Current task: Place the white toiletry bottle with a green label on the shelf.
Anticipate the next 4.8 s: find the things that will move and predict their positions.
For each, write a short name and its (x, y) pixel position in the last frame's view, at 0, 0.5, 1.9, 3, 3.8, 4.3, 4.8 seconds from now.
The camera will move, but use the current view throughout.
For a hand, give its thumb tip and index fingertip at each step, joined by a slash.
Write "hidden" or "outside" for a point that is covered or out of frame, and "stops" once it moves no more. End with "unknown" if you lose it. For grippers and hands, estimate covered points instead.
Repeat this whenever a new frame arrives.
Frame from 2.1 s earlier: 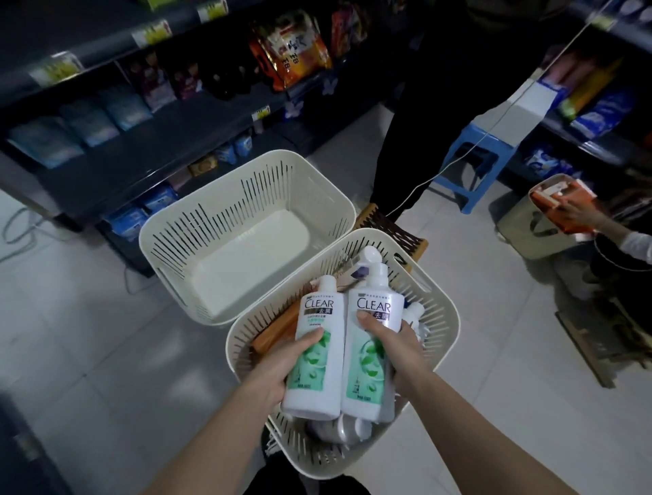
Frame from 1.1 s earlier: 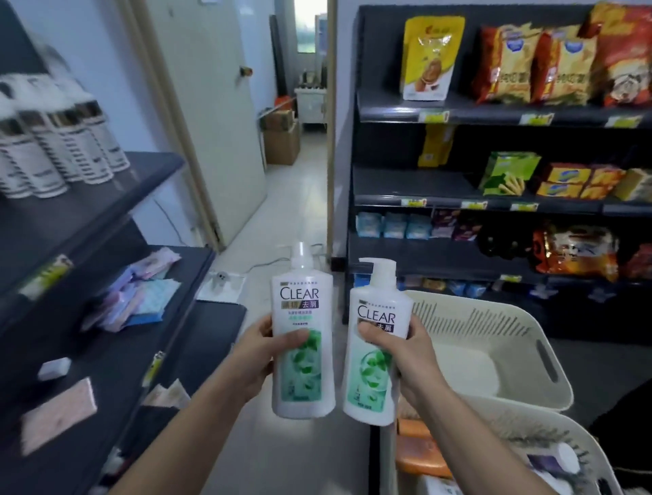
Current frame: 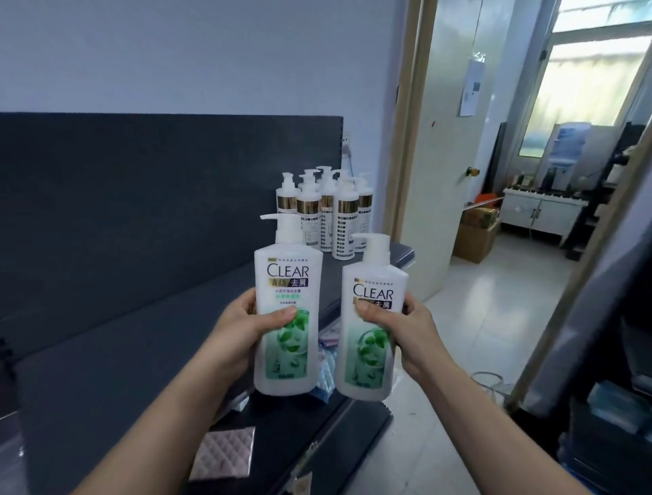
white CLEAR pump bottle with green label: (287, 314) (286, 263) (236, 240) (226, 241) stops
white CLEAR pump bottle with green label: (370, 327) (353, 259) (270, 228) (259, 226) stops
left hand: (301, 323)/(292, 296) (297, 265)/(282, 253) (248, 247)/(223, 239) (235, 259)/(213, 251) (257, 285)/(247, 273) (318, 295)/(310, 274) (394, 375)/(388, 355)
right hand: (357, 312)/(368, 295) (341, 253)/(345, 243) (261, 234)/(263, 223) (256, 244)/(264, 232) (292, 277)/(297, 259) (365, 304)/(373, 288) (453, 402)/(467, 378)

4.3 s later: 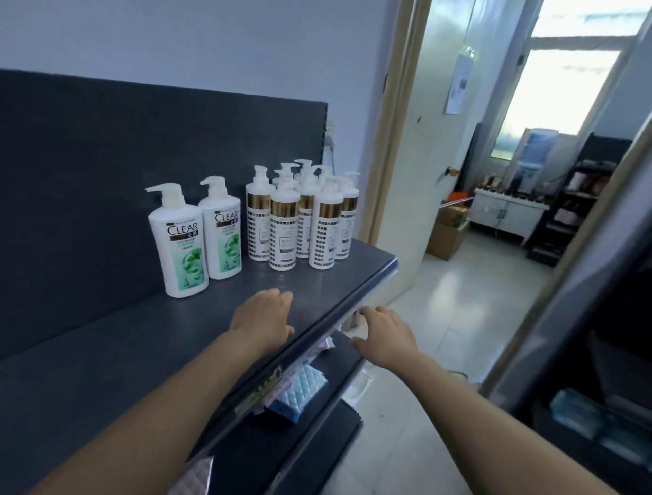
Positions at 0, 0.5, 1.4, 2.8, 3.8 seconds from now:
left hand: (295, 324)/(287, 296) (388, 436)/(381, 407) outside unknown
right hand: (352, 335)/(361, 313) (457, 470)/(471, 434) unknown

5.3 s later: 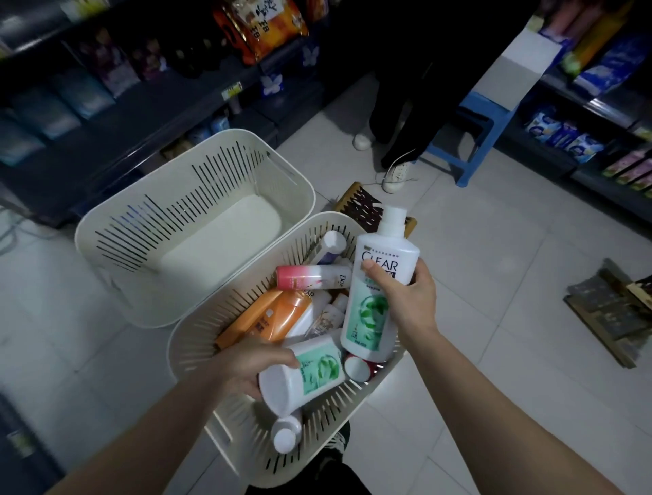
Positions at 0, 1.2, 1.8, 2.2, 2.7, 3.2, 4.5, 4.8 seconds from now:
white CLEAR pump bottle with green label: (378, 293) (211, 352) hidden hidden hidden hidden hidden hidden
white CLEAR pump bottle with green label: (308, 371) (61, 476) hidden hidden hidden hidden hidden hidden
left hand: (301, 369)/(296, 360) (116, 448)/(136, 373) unknown
right hand: (364, 265)/(386, 258) (160, 321)/(191, 290) unknown

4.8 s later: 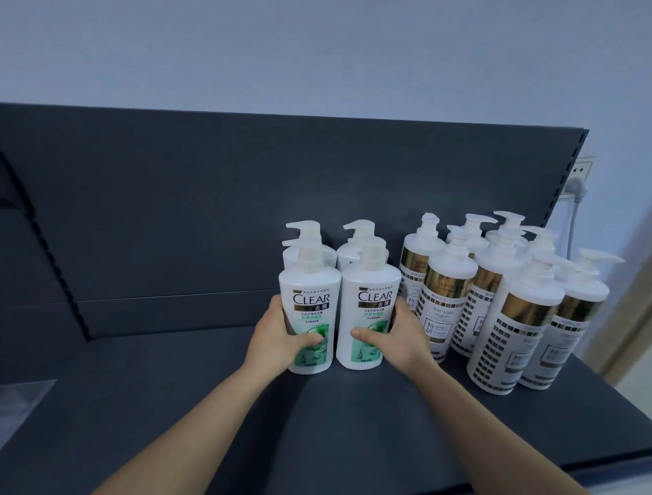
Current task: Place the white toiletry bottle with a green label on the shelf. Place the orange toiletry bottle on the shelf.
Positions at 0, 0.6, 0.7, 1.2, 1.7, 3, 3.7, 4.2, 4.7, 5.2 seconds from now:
left hand: (320, 340)/(301, 303) (312, 361)/(295, 320) (311, 370)/(290, 332) (313, 418)/(306, 380) outside unknown
right hand: (351, 332)/(376, 302) (355, 346)/(378, 316) (359, 357)/(382, 328) (402, 479)/(435, 443) outside unknown

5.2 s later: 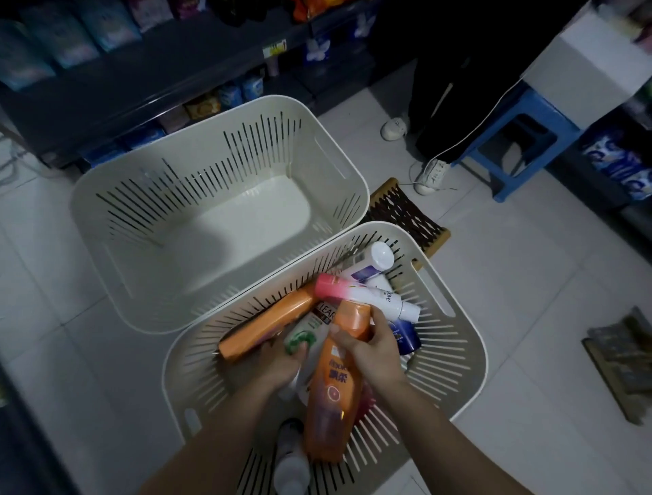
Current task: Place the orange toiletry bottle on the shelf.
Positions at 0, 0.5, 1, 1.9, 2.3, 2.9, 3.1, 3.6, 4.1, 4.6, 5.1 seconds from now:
white CLEAR pump bottle with green label: (306, 344) (286, 378) (296, 401) outside hidden hidden hidden hidden hidden hidden hidden
orange shampoo bottle: (337, 380) (344, 380) (358, 369) (161, 416) hidden hidden hidden hidden hidden hidden hidden
left hand: (305, 341)/(292, 341) (314, 364)/(299, 366) (318, 406)/(307, 366) outside unknown
right hand: (328, 328)/(348, 313) (340, 327)/(356, 309) (349, 324)/(364, 297) outside/(38, 335) unknown

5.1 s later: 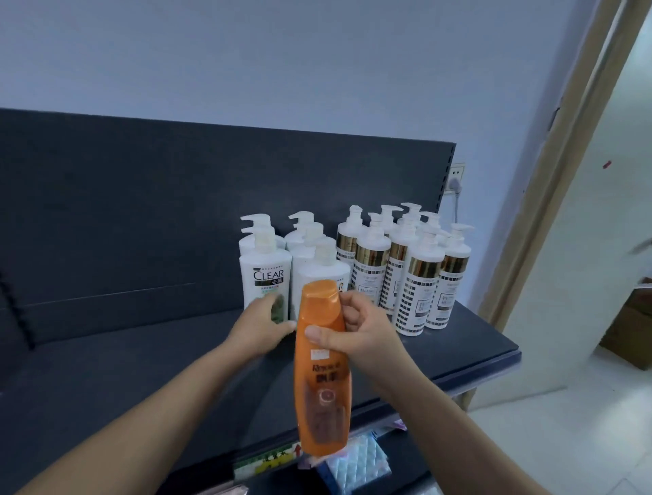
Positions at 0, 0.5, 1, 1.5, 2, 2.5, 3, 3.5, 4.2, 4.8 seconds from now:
orange shampoo bottle: (323, 368) (205, 329) (188, 294) (201, 274) (205, 272) (195, 280) (195, 280) hidden hidden hidden
left hand: (301, 322)/(290, 303) (198, 371)/(213, 338) (200, 317)/(196, 300) (212, 289)/(206, 279) (216, 289)/(204, 277) (208, 347)/(197, 317) outside outside unknown
right hand: (306, 338)/(323, 309) (190, 307)/(213, 282) (173, 280)/(195, 261) (203, 285)/(208, 276) (213, 314)/(224, 303) (273, 403)/(300, 376) outside unknown

